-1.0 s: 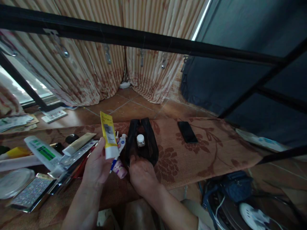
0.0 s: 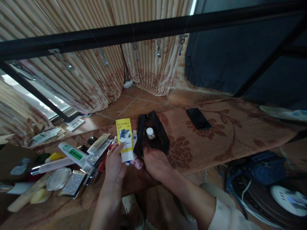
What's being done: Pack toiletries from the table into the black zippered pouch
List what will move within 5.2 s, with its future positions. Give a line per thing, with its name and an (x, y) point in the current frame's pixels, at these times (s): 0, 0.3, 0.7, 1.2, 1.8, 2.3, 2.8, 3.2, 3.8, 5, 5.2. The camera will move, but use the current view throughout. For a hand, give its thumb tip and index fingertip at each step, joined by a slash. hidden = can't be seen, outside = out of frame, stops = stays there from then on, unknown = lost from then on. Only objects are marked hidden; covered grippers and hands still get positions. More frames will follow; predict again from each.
yellow tube with white cap: (125, 139) (127, 139) (128, 138) (128, 137) (128, 137) (128, 137) (130, 139) stops
left hand: (126, 144)/(125, 141) (126, 145)/(126, 141) (128, 147)/(127, 144) (129, 146)/(129, 142) (128, 146)/(128, 143) (128, 146)/(128, 143) (130, 144)/(129, 143) (130, 144)/(129, 143) stops

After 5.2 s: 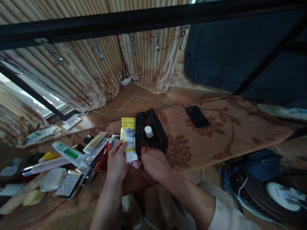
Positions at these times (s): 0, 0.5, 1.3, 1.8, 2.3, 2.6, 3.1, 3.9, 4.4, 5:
yellow tube with white cap: (130, 139) (129, 138) (130, 138) (129, 138) (129, 139) (129, 139) (129, 139) (129, 139) (130, 138) (120, 141)

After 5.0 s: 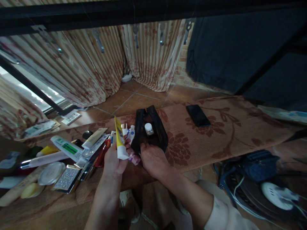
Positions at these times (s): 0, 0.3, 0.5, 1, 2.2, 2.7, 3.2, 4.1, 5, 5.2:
yellow tube with white cap: (120, 137) (122, 136) (120, 137) hidden (118, 132) (143, 121) (156, 130) stops
black zippered pouch: (151, 130) (151, 131) (151, 131) (151, 130) (151, 130) (158, 128) (157, 127) (150, 132) stops
left hand: (122, 138)/(127, 138) (117, 133)/(130, 133) (120, 135)/(129, 133) unknown
right hand: (144, 152)/(142, 152) (144, 153)/(142, 151) (143, 152)/(142, 151) (142, 152)/(142, 152) (142, 153)/(142, 151) (140, 154)/(139, 155) (140, 151)/(137, 147) (142, 153)/(143, 150) stops

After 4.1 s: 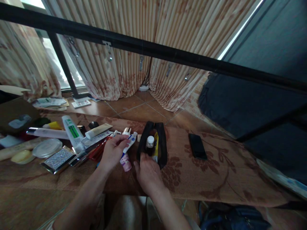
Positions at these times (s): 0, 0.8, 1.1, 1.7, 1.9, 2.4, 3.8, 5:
pink and white tube: (126, 164) hidden hidden (132, 157) (131, 150) (124, 153) (120, 144) (141, 142)
left hand: (130, 140)/(130, 138) (130, 165)/(131, 154) (127, 170)/(129, 164) (129, 161)/(132, 156) (132, 155)/(131, 152) (126, 140)/(134, 146) (121, 136)/(131, 136) (136, 141)/(138, 136)
right hand: (137, 161)/(139, 159) (137, 162)/(139, 159) (137, 162)/(139, 160) (143, 160)/(143, 159) (143, 161)/(142, 160) (141, 161)/(141, 160) (131, 165)/(125, 151) (159, 147)/(155, 148)

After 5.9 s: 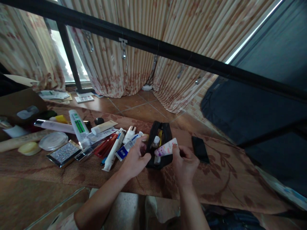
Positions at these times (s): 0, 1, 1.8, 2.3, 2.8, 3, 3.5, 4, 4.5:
pink and white tube: (166, 149) (155, 158) (155, 158) (155, 153) (158, 154) (158, 149) stops
left hand: (148, 154)/(149, 138) (151, 155)/(152, 141) (151, 154)/(152, 141) (151, 154)/(152, 141) (154, 154)/(153, 141) (155, 154)/(153, 141) (149, 146)/(149, 141) (145, 144)/(147, 142) (143, 144)/(145, 140)
right hand: (177, 146)/(174, 153) (167, 147)/(165, 151) (160, 153)/(161, 149) (156, 155)/(158, 153) (161, 148)/(161, 151) (164, 147)/(164, 148) (171, 147)/(168, 148) (136, 160)/(134, 162) (177, 148)/(176, 146)

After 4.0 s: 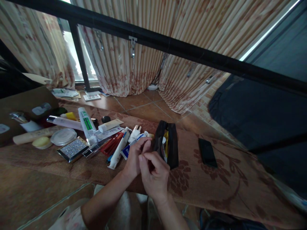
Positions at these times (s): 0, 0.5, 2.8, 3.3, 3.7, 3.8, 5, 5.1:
left hand: (152, 144)/(153, 142) (149, 143)/(150, 140) (157, 138)/(154, 131) (153, 134)/(151, 133) (153, 141)/(152, 131) stops
right hand: (142, 159)/(140, 162) (185, 149)/(183, 147) (180, 147)/(177, 140) (178, 146)/(175, 140) stops

